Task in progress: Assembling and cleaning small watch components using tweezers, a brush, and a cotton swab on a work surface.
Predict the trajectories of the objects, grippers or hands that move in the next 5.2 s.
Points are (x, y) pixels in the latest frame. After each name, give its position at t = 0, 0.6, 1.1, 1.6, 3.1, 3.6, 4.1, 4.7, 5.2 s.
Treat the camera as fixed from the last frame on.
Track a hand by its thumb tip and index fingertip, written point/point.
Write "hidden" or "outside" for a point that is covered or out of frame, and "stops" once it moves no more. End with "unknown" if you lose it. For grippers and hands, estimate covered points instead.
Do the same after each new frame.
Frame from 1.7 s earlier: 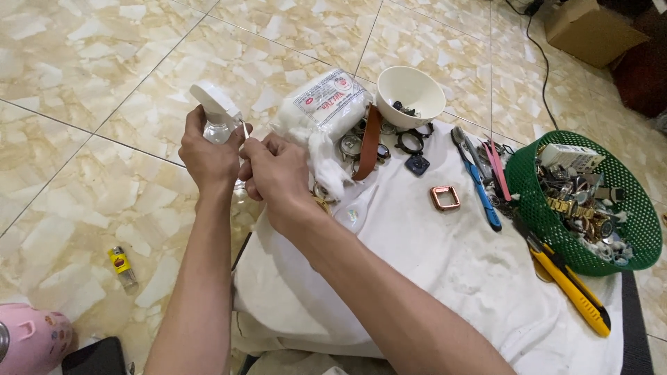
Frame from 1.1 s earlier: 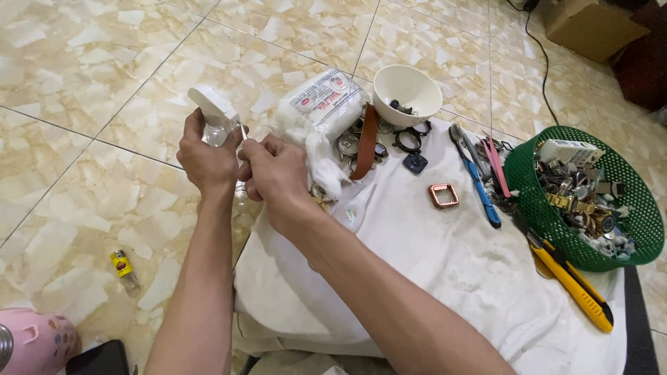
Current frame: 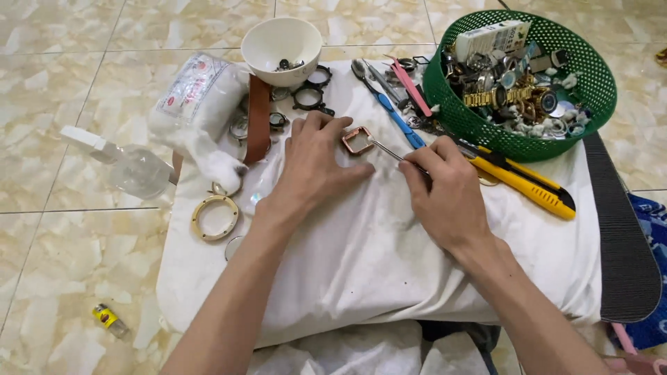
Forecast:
rose gold square watch case: (357, 141) (357, 129) (371, 127) (389, 139) (414, 174) (407, 172) (402, 177) stops
metal tweezers with cotton tip: (393, 154) (386, 141) (391, 141) (407, 155) (432, 187) stops
left hand: (368, 170)/(348, 123) (362, 132)/(353, 135) (373, 130)/(365, 140) (391, 142)/(381, 151) (414, 159)/(393, 189) (414, 165)/(397, 170) (406, 160)/(405, 161) (414, 162)/(404, 167) (407, 172)/(403, 171)
right hand: (405, 160)/(405, 163) (400, 148)/(395, 147) (401, 148)/(398, 148) (414, 162)/(410, 159) (438, 192)/(432, 195) stops

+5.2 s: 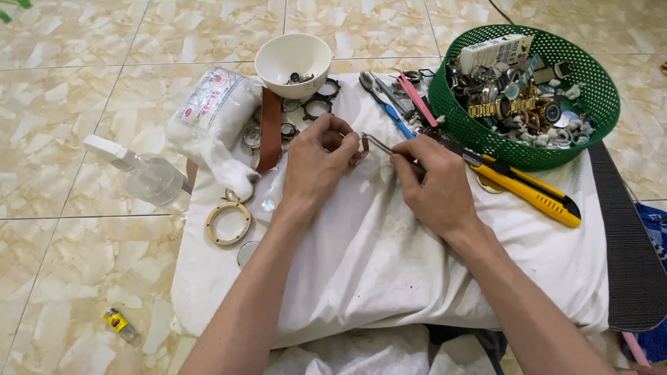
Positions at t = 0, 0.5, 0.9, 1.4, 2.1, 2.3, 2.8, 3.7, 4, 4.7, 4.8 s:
left hand: (357, 141)/(356, 141) (356, 141)/(356, 139) (356, 140)/(356, 140) (359, 146)/(355, 134) (366, 152)/(359, 137) (366, 152)/(360, 136) (370, 151)/(361, 136) (369, 143)/(359, 129) (371, 162)/(360, 122) stops
right hand: (395, 154)/(390, 151) (397, 156)/(390, 152) (393, 159)/(387, 157) (398, 154)/(394, 152) (397, 154)/(394, 154) (401, 151)/(398, 150) (402, 150)/(399, 150) (406, 148)/(403, 147) (402, 152)/(399, 151) (393, 165)/(394, 171) (396, 162)/(397, 167)

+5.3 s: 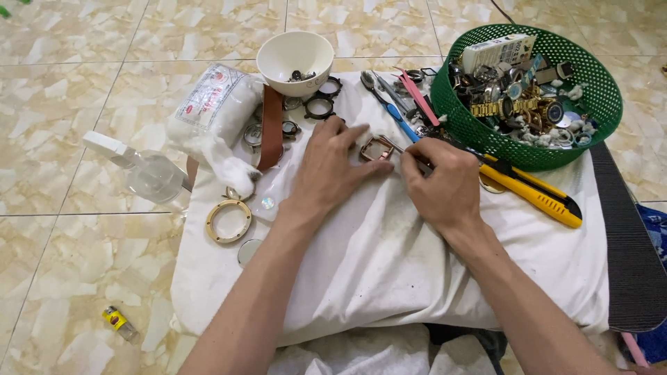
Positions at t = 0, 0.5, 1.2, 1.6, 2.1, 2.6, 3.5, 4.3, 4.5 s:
black square watch back: hidden (335, 125) (359, 132) (359, 133) (363, 115) (372, 121) (375, 126) stops
metal tweezers with cotton tip: (399, 149) (399, 145) (392, 150) (397, 150) (394, 136) (401, 134) (398, 137) (393, 143) (402, 138)
left hand: (392, 163)/(365, 130) (340, 137)/(316, 113) (361, 145)/(341, 120) (357, 142)/(357, 113) (351, 120)/(364, 114) (371, 136)/(373, 102) (381, 140)/(375, 108) (366, 124)/(377, 112) (363, 122)/(377, 109)
right hand: (408, 153)/(403, 157) (409, 149)/(403, 151) (392, 153)/(393, 156) (399, 152)/(399, 151) (404, 146)/(401, 143) (410, 142)/(406, 138) (407, 147)/(405, 143) (401, 154)/(400, 151) (411, 147)/(408, 142)

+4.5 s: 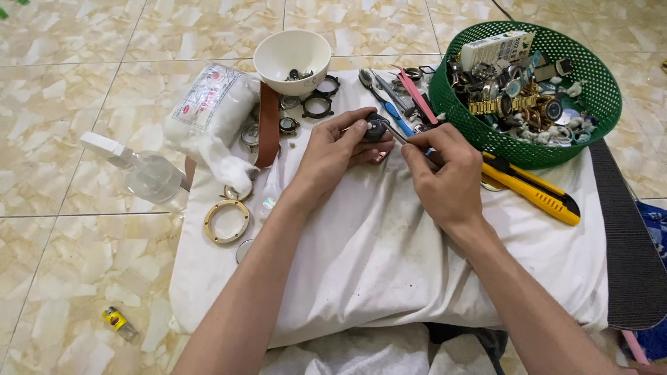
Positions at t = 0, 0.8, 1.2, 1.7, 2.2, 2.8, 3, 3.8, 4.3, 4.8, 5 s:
left hand: (362, 122)/(376, 109) (367, 126)/(373, 112) (375, 137)/(374, 116) (373, 138)/(373, 117) (375, 138)/(375, 115) (372, 131)/(368, 109) (369, 129)/(367, 107) (371, 127)/(368, 102) (351, 122)/(361, 110) (360, 127)/(366, 108) (367, 132)/(370, 108)

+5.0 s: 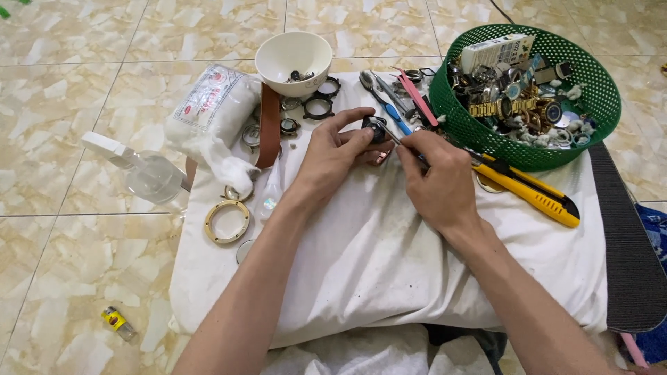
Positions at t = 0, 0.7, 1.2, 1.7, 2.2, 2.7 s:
black square watch back: (373, 128) (362, 123) (371, 131) (363, 129) (359, 120) (361, 122)
left hand: (368, 131)/(371, 107) (355, 123)/(360, 109) (366, 131)/(360, 119) (355, 125)/(357, 114) (343, 117)/(350, 104) (345, 118)/(354, 101)

